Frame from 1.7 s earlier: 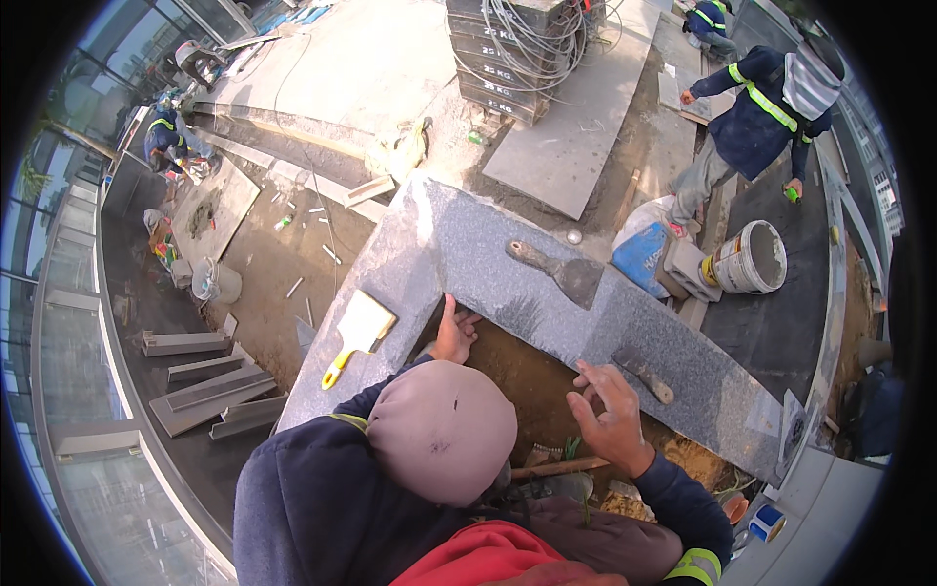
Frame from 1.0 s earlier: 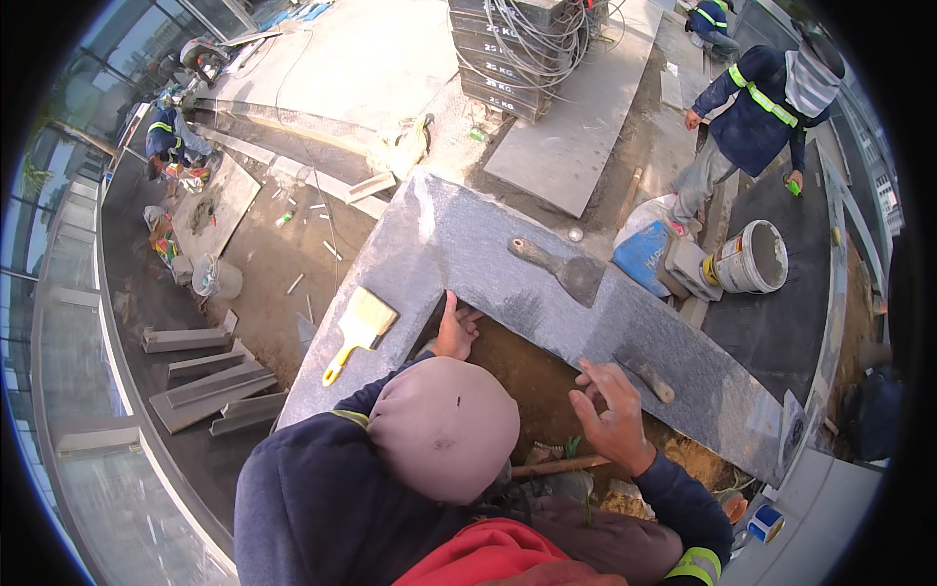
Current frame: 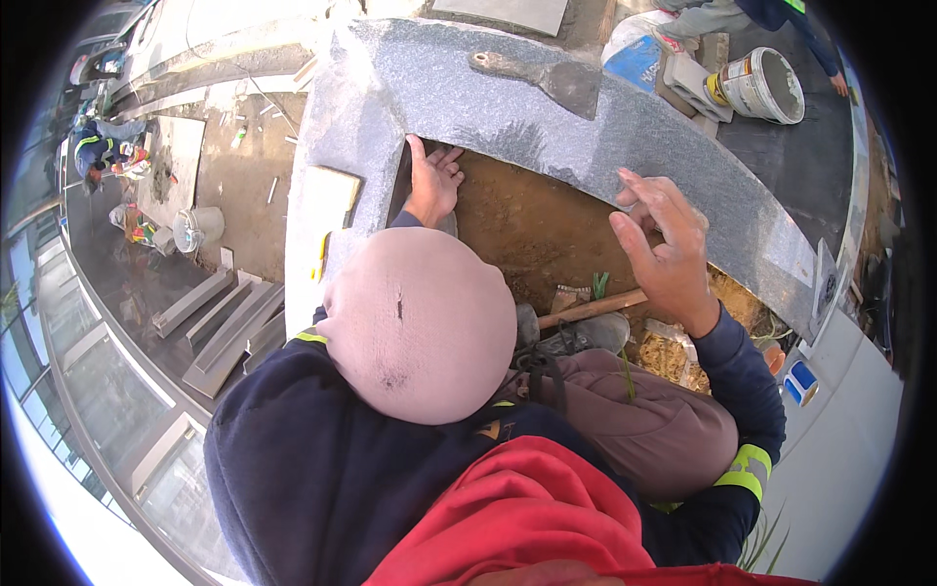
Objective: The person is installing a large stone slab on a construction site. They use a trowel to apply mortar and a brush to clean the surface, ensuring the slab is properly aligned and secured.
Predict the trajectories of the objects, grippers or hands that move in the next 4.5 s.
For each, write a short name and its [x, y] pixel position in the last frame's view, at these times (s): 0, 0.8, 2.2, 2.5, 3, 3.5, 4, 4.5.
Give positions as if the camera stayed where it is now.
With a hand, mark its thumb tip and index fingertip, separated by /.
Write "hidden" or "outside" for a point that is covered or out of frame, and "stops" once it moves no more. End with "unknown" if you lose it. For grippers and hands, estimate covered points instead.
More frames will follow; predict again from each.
wide-blade scraper with wooden handle: [539, 76] [558, 75] hidden [743, 244] [709, 233] [719, 218] [715, 216] [729, 197]
narrow-blade putty knife: [676, 204] [656, 185] [731, 208] [741, 197] [683, 211] [690, 211] [683, 208] [684, 197]
left hand: [407, 135]/[445, 148] [513, 75]/[513, 47] [732, 244]/[717, 239] [742, 228]/[729, 231] [692, 223]/[677, 233] [692, 225]/[681, 233] [691, 222]/[678, 234] [686, 210]/[671, 222]
right hand: [624, 218]/[622, 172] [676, 214]/[685, 193] [750, 238]/[767, 215] [744, 255]/[754, 239] [711, 232]/[722, 215] [714, 225]/[725, 210] [708, 227]/[718, 206] [730, 209]/[736, 189]

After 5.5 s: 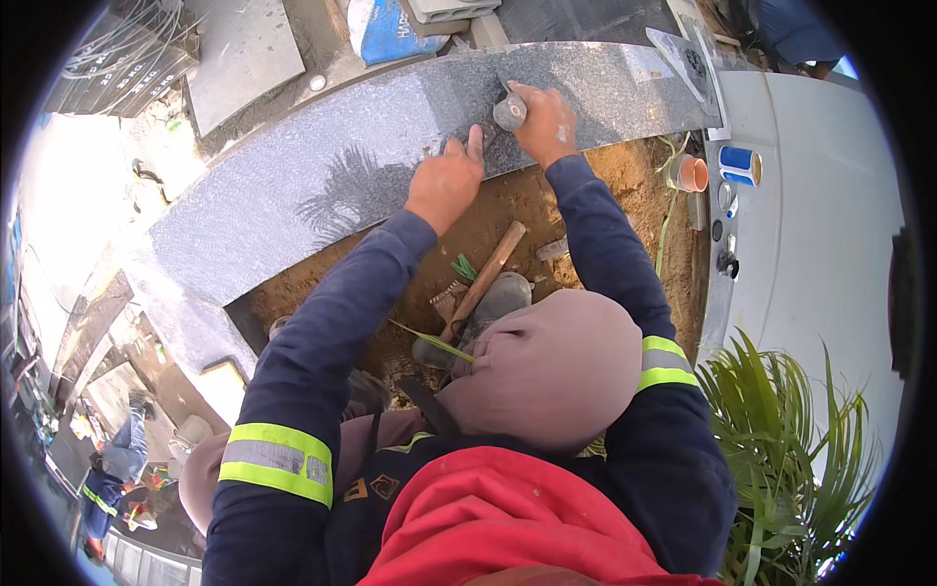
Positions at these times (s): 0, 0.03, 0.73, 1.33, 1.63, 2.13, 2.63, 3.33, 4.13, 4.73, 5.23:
wide-blade scraper with wooden handle: [508, 103] [502, 117] [533, 132] [491, 169] [529, 150] [546, 161] [545, 171] [561, 120] [550, 44] [576, 94] [501, 134]
narrow-blade putty knife: hidden hidden [481, 130] [468, 130] [473, 126] [503, 106] [492, 101] [474, 84] [413, 103] [382, 81] [467, 139]
left hand: [465, 168]/[471, 131] [464, 169]/[469, 131] [475, 155]/[460, 132] [451, 157]/[451, 144] [463, 135]/[465, 126] [479, 113]/[505, 115] [464, 95]/[496, 123] [473, 109]/[456, 96] [411, 119]/[415, 123] [387, 90]/[390, 91] [521, 174]/[491, 165]
right hand: [509, 126]/[503, 98] [503, 137]/[496, 109] [526, 124]/[522, 95] [505, 155]/[499, 123] [528, 137]/[526, 104] [543, 115]/[549, 90] [534, 117]/[534, 89] [531, 106]/[531, 72] [541, 27]/[547, 35] [561, 82]/[557, 90] [519, 109]/[510, 77]

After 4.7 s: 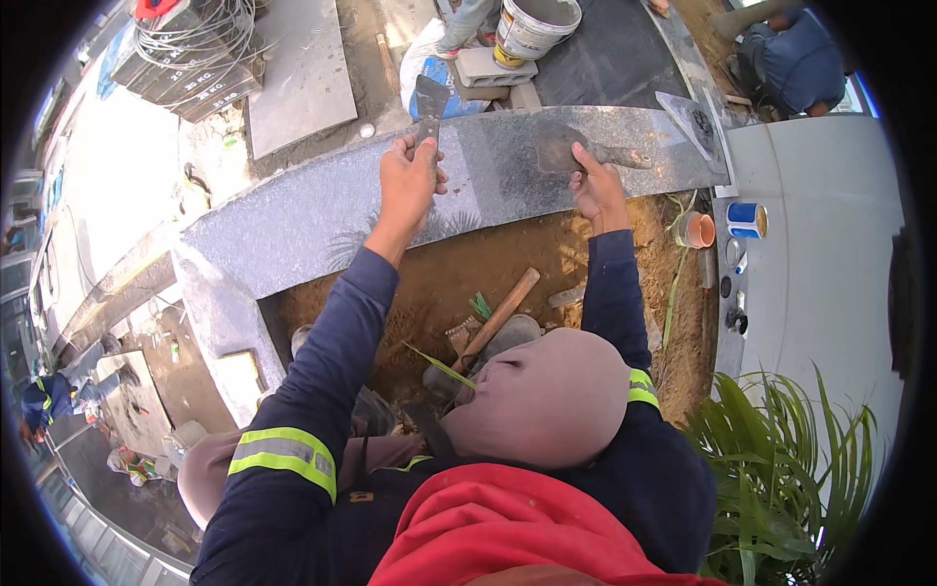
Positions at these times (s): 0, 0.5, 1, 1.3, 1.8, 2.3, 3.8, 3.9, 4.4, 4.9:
wide-blade scraper with wooden handle: [589, 154] [519, 181] [512, 161] [537, 150] [584, 152] stops
narrow-blade putty knife: [427, 129] [492, 184] [582, 175] [622, 173] [714, 166] [731, 142] [718, 141] [716, 144] [722, 154] [729, 192]
left hand: [431, 136]/[434, 139] [533, 214]/[511, 210] [509, 201]/[502, 199] [532, 188]/[516, 177] [575, 170]/[565, 154] stops
right hand: [576, 143]/[573, 151] [536, 161]/[528, 133] [512, 172]/[488, 168] [618, 178]/[605, 175] [712, 173]/[718, 171] [729, 153]/[736, 145] [721, 150]/[722, 144] [721, 153]/[721, 147] [726, 160]/[725, 162] [733, 188]/[726, 196]

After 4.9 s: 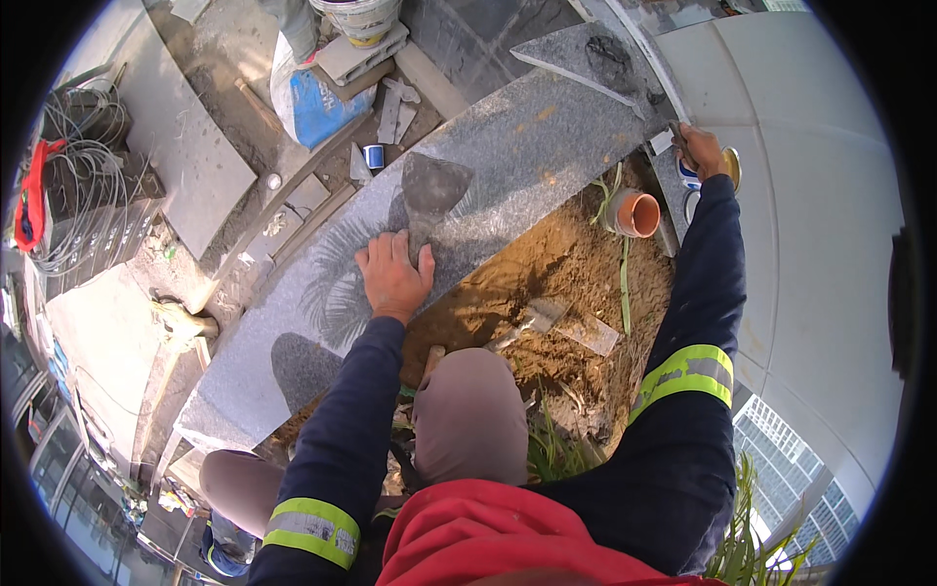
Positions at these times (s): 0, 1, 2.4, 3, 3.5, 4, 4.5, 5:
wide-blade scraper with wooden handle: [425, 217] [423, 220] [410, 231] [300, 370] [277, 369] [321, 435] [342, 463] [288, 352]
narrow-blade putty knife: [675, 129] [636, 109] [464, 285] [393, 373] [454, 351] [377, 431] [387, 450] [424, 252]
left hand: [426, 248]/[406, 233] [424, 248]/[405, 232] [397, 267]/[384, 236] [289, 411]/[266, 356] [287, 411]/[269, 366] [306, 465]/[331, 429] [317, 491]/[353, 452] [317, 383]/[306, 359]
right hand: [680, 122]/[673, 134] [632, 96]/[627, 107] [480, 314]/[478, 281] [443, 366]/[397, 405] [484, 351]/[465, 359] [348, 437]/[347, 404] [410, 447]/[367, 453] [425, 262]/[419, 261]

